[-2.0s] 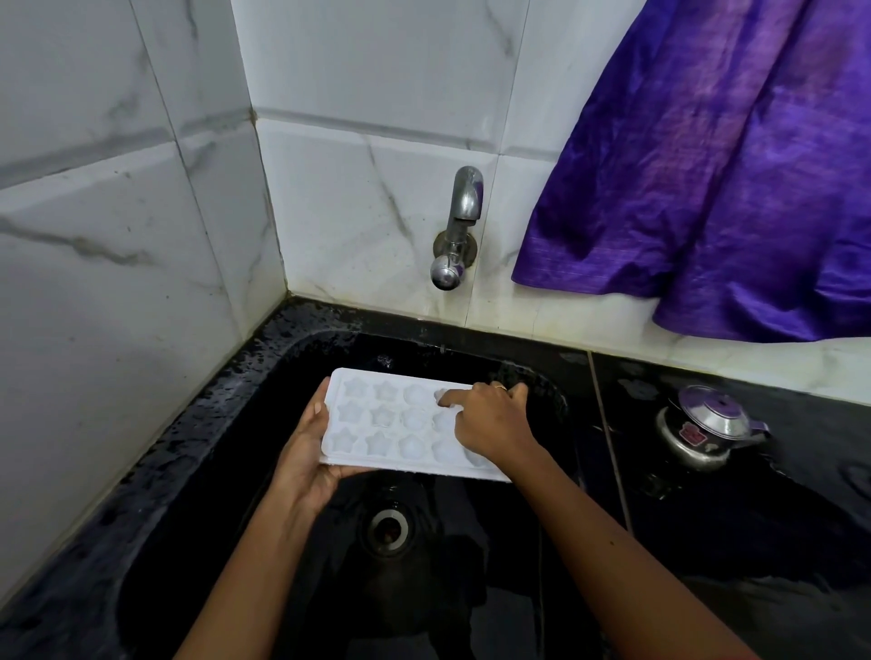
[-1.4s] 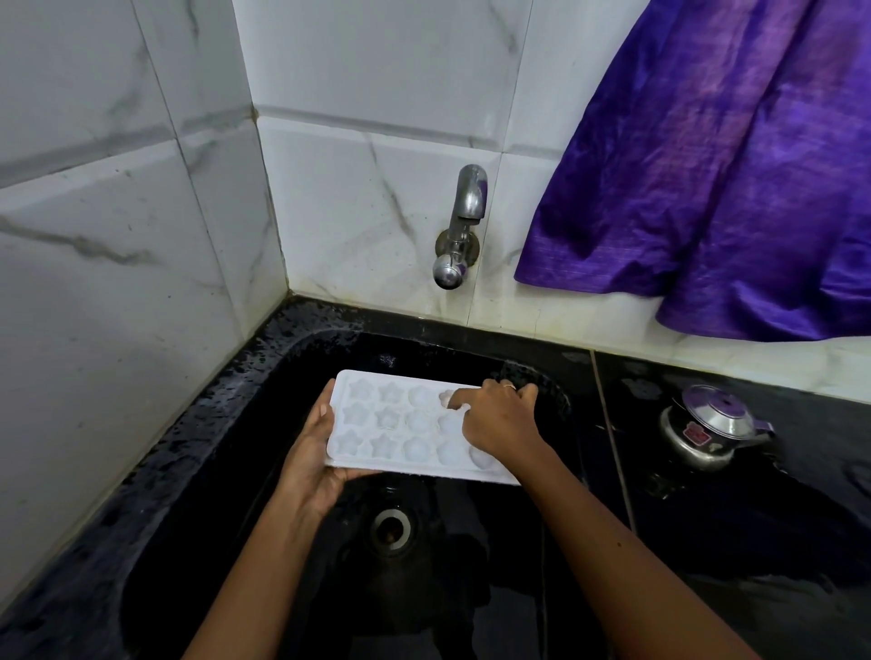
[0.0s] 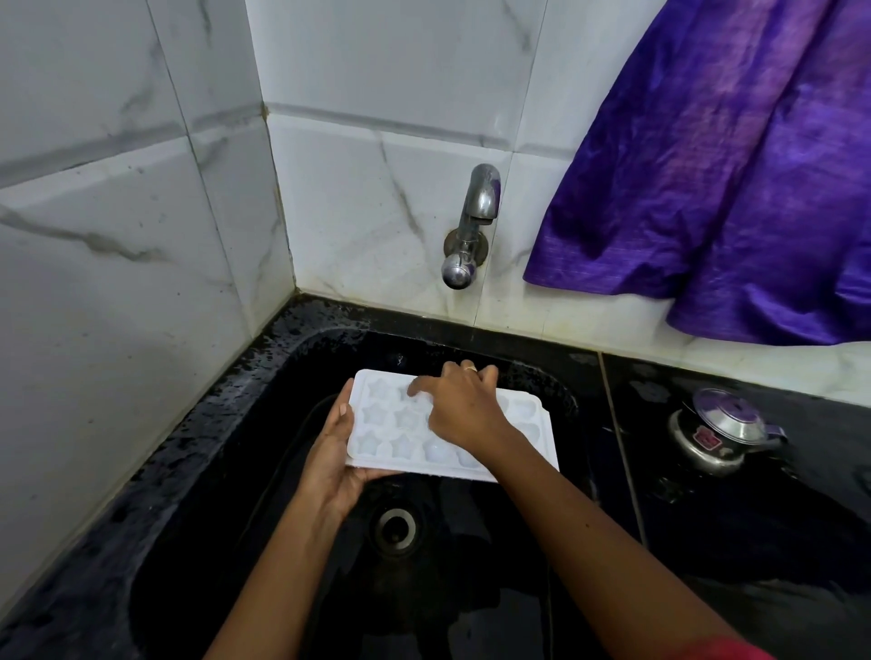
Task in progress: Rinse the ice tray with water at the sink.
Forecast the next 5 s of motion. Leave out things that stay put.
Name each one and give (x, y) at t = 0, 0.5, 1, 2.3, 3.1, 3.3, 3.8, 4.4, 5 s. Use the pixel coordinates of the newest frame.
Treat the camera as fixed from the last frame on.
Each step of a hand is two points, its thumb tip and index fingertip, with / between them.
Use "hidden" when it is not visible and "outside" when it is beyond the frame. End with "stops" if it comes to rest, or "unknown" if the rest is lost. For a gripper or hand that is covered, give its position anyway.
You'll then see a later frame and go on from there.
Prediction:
white plastic ice tray: (449, 425) (449, 426) (446, 425) (427, 420) (421, 424) (421, 426) (424, 426) stops
left hand: (355, 400)/(362, 380) (351, 404)/(361, 382) (357, 401)/(367, 380) (324, 398)/(338, 375) (322, 400)/(334, 377) (323, 401)/(333, 379) stops
right hand: (439, 399)/(405, 383) (432, 401)/(400, 385) (421, 395)/(385, 369) (555, 435)/(507, 407) (523, 438)/(488, 411) (534, 445)/(489, 411) (507, 443)/(461, 412) (505, 443)/(461, 412) (481, 440)/(431, 414)

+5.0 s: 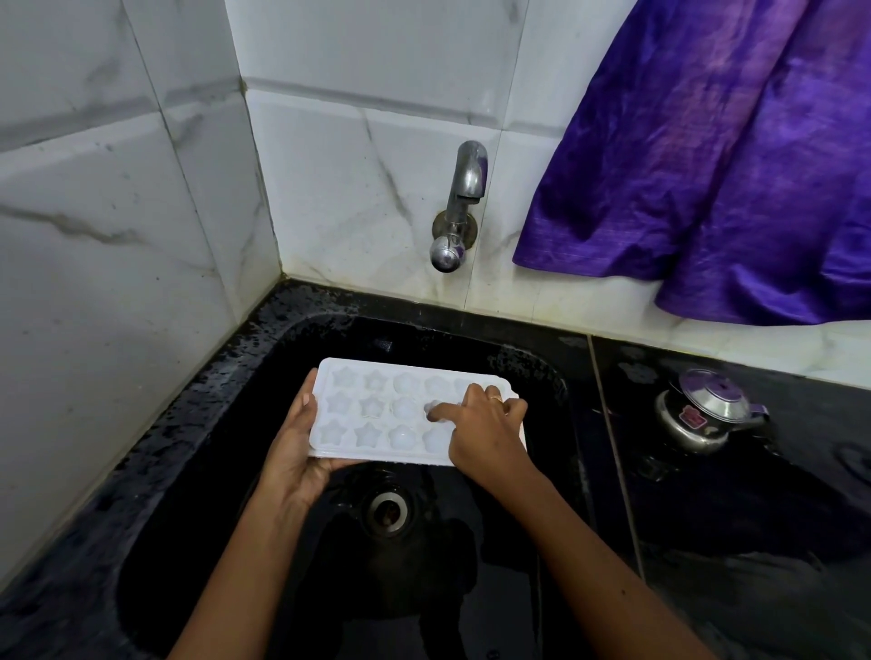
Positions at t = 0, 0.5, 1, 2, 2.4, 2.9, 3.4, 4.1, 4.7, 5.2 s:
right hand: (470, 423)/(421, 398) (466, 422)/(422, 401) (443, 415)/(400, 392) (419, 408)/(379, 387) (410, 410)/(371, 390) (413, 404)/(371, 376) (365, 410)/(334, 386) (445, 409)/(396, 369) (536, 458)/(488, 433) (544, 462)/(492, 427)

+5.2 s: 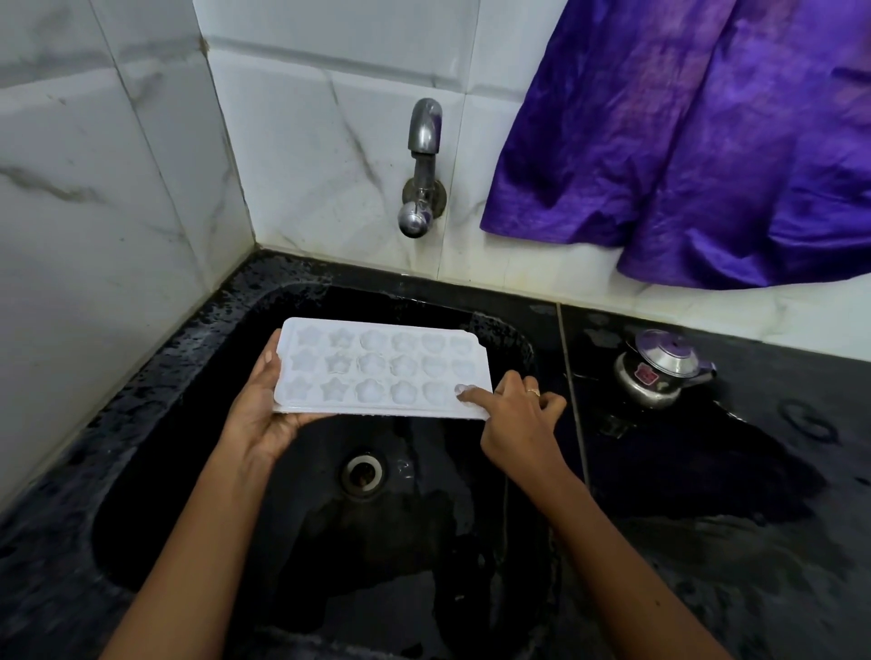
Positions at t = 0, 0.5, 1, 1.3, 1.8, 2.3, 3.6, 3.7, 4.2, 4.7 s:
white plastic ice tray: (386, 367) (391, 363) (391, 365) (391, 365) (397, 365) (400, 364) (400, 370) (402, 369) (408, 374) (407, 377)
left hand: (291, 342)/(304, 324) (293, 336)/(307, 321) (294, 339)/(307, 323) (292, 340)/(306, 325) (302, 342)/(315, 323) (292, 343)/(311, 324) (296, 344)/(315, 324) (300, 346)/(318, 326) (303, 351)/(316, 329) (300, 357)/(313, 335)
right hand: (502, 412)/(454, 382) (494, 406)/(444, 378) (483, 403)/(435, 380) (477, 406)/(431, 380) (453, 402)/(401, 375) (451, 404)/(404, 377) (431, 411)/(374, 384) (431, 406)/(377, 372) (393, 405)/(346, 383) (387, 409)/(348, 389)

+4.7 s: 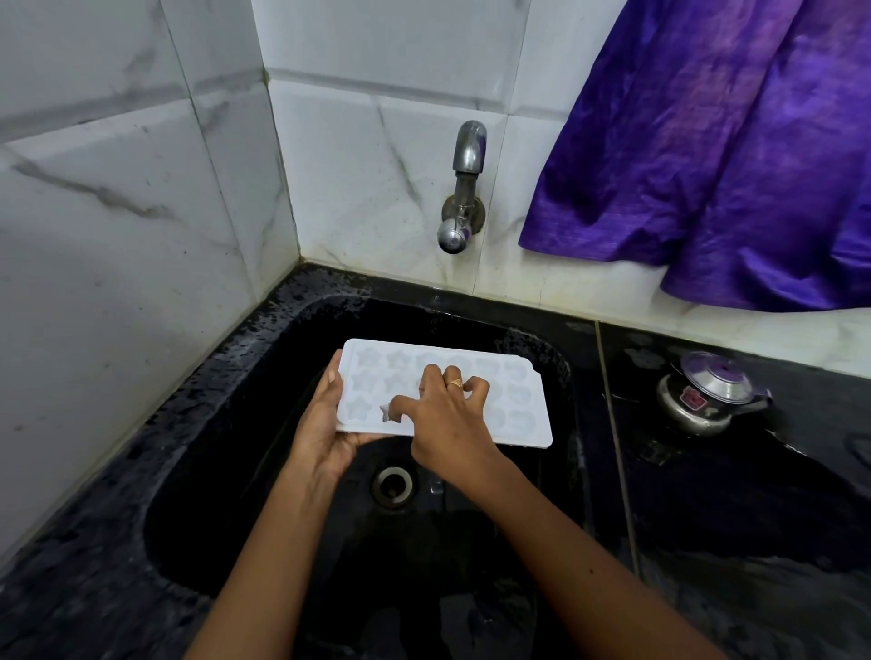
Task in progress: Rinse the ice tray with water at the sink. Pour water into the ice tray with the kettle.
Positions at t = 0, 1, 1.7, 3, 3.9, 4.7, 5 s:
white plastic ice tray: (442, 392) (445, 397) (430, 397) (559, 446) (719, 506) stops
small steel kettle with purple lid: (705, 393) (705, 393) (705, 393) (705, 393) (705, 393) (710, 390) (750, 390)
left hand: (340, 367)/(353, 347) (340, 374)/(352, 353) (336, 373)/(355, 363) (442, 416)/(449, 395) (601, 461)/(594, 451) (734, 386)/(685, 366) (768, 386)/(723, 361)
right hand: (422, 423)/(385, 401) (378, 426)/(347, 401) (524, 423)/(524, 402) (667, 470)/(659, 439) (833, 536)/(809, 520) (747, 391)/(754, 396) (807, 384)/(799, 392)

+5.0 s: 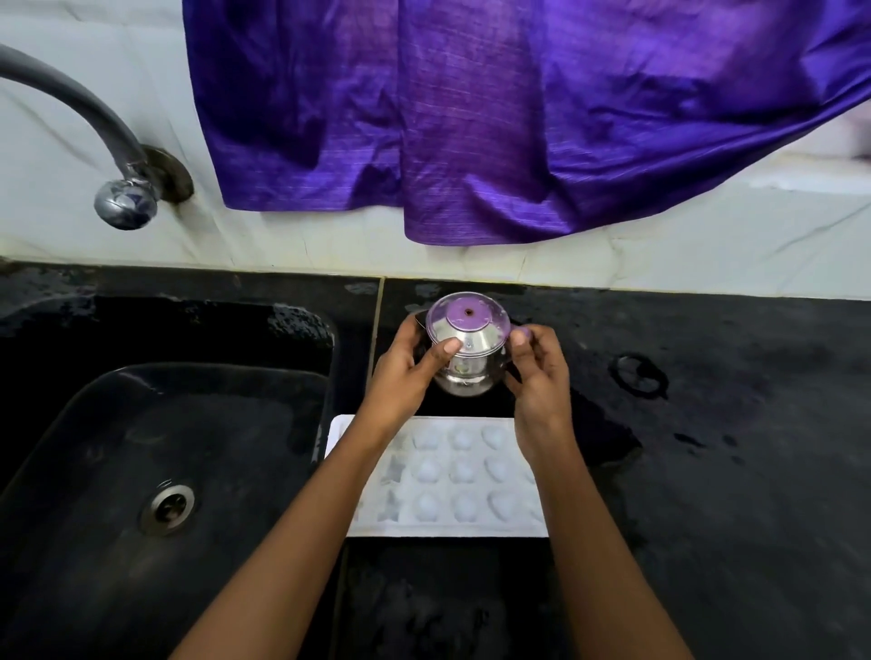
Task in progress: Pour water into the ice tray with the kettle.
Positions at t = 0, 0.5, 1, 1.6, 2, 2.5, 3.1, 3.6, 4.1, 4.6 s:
small steel kettle with purple lid: (467, 343) (560, 396) (628, 436) (626, 450) (630, 454) (630, 451) (626, 448) (592, 443) (598, 447) (602, 446)
left hand: (461, 341)/(448, 313) (437, 433)/(389, 367) (412, 564)/(328, 425) (401, 535)/(327, 429) (401, 526)/(329, 427) (399, 521)/(328, 427) (400, 522)/(326, 429) (400, 523)/(327, 428) (400, 523)/(328, 428) (399, 534)/(329, 429)
right hand: (510, 329)/(506, 338) (629, 365)/(619, 379) (702, 397)/(695, 417) (680, 404)/(679, 423) (679, 405)/(681, 424) (679, 398)/(681, 417) (689, 401)/(686, 416) (641, 393)/(642, 407) stops

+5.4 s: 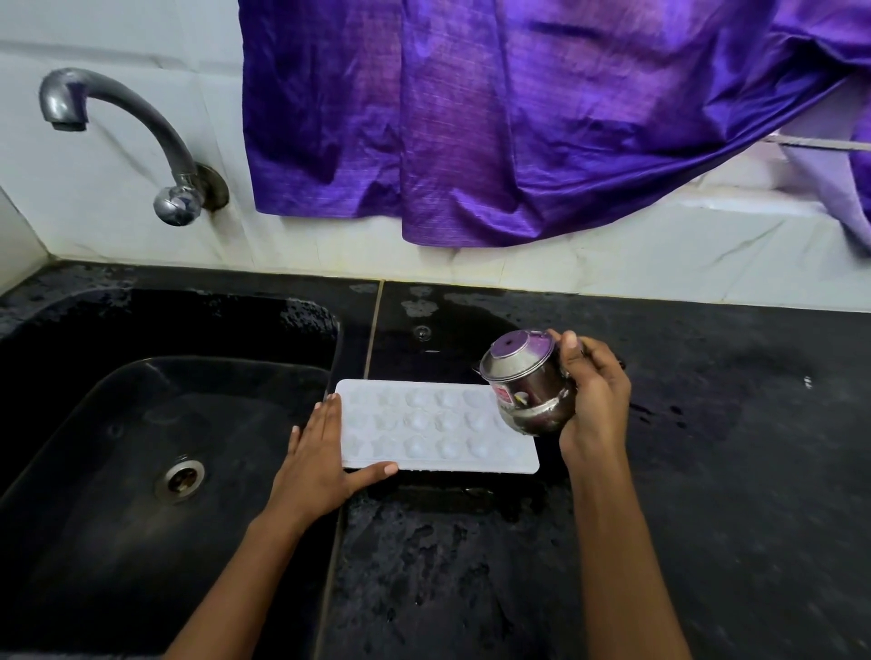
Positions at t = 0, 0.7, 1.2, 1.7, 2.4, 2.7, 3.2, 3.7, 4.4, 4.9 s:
small steel kettle with purple lid: (528, 381) (521, 376) (523, 375) (509, 375) (485, 373) (488, 367) (491, 363) (464, 369) (446, 366) (448, 364)
right hand: (562, 337)/(561, 342) (549, 327)/(552, 336) (548, 326)/(552, 333) (547, 330)/(542, 335) (508, 324)/(509, 330) (511, 317)/(511, 322) (516, 312)/(517, 318) (491, 320)/(487, 321) (466, 318)/(466, 322) (470, 315)/(468, 319)

